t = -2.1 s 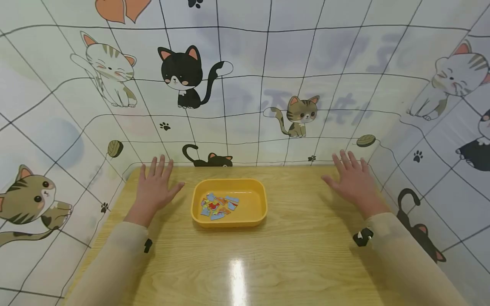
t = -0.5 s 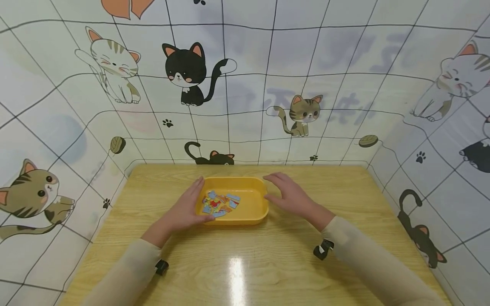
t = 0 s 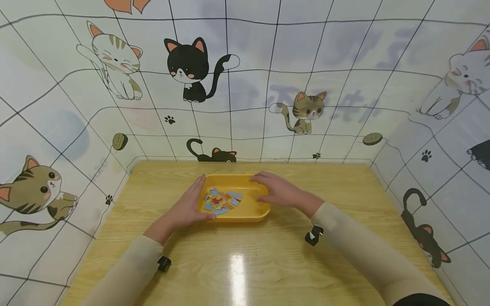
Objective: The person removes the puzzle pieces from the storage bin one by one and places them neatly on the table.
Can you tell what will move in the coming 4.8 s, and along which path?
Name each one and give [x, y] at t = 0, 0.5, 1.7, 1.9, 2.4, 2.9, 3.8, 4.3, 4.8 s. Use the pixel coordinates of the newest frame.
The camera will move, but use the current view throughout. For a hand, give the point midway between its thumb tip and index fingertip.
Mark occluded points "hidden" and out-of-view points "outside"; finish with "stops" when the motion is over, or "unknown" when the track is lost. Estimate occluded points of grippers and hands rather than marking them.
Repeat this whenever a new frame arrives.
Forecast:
narrow light-blue puzzle piece: [236, 195] [236, 195] [235, 196] [235, 197] [236, 197] [236, 198] [253, 177] [271, 170] [283, 172]
right hand: [256, 190] [245, 193] [236, 196] [237, 197] [236, 198] [239, 198] [255, 178] [273, 170] [284, 172]

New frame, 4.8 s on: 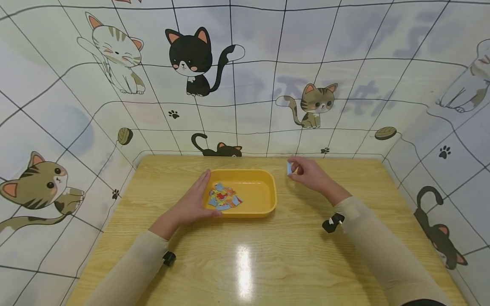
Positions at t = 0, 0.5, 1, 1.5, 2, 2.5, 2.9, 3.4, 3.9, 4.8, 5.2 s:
narrow light-blue puzzle piece: [289, 168] [289, 173] [285, 180] stops
right hand: [291, 168] [291, 173] [287, 180] [286, 182] [285, 177] [276, 175] [263, 180] [248, 192] [240, 198] stops

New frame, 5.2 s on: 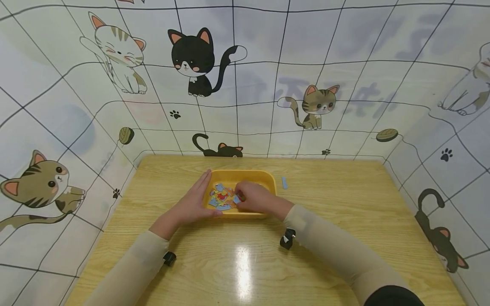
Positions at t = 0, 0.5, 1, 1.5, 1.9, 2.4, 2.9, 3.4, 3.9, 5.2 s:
blue puzzle piece with red edge: [237, 199] [243, 191] [261, 182] [279, 176] [291, 178] [293, 181] [292, 182] stops
right hand: [240, 202] [244, 193] [261, 184] [281, 179] [293, 180] [295, 182] [294, 184] [293, 184] [294, 183] [237, 202]

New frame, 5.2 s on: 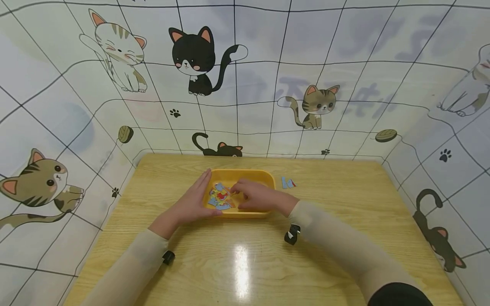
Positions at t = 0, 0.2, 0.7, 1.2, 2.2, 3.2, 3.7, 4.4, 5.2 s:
small orange puzzle piece: [232, 203] [232, 203] [231, 203] [231, 202] [232, 202] [254, 181] [274, 175] [296, 175] [299, 182]
right hand: [237, 201] [233, 204] [230, 206] [232, 206] [236, 207] [258, 181] [276, 175] [298, 176] [303, 183]

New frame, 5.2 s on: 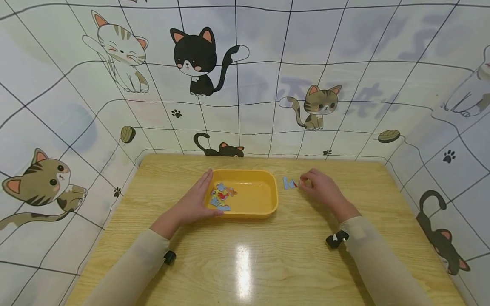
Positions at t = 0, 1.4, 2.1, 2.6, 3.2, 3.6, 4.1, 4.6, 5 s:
right hand: [304, 184] [303, 183] [271, 182] [247, 189] [233, 191] stops

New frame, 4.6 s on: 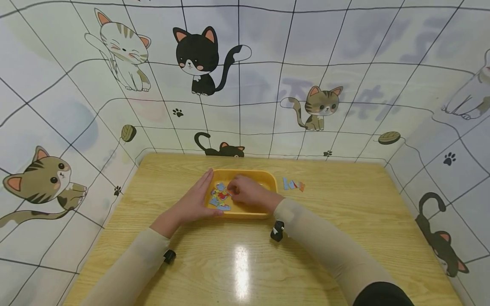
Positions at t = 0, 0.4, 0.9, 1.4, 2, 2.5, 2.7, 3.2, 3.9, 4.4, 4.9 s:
pointed orange puzzle piece: [231, 191] [232, 190] [240, 183] [254, 178] [273, 175] [290, 174] [296, 175] [309, 176] [312, 183] [309, 185] [308, 186]
right hand: [232, 194] [234, 193] [242, 185] [255, 181] [275, 177] [292, 177] [297, 177] [310, 177] [314, 184] [311, 187] [310, 188]

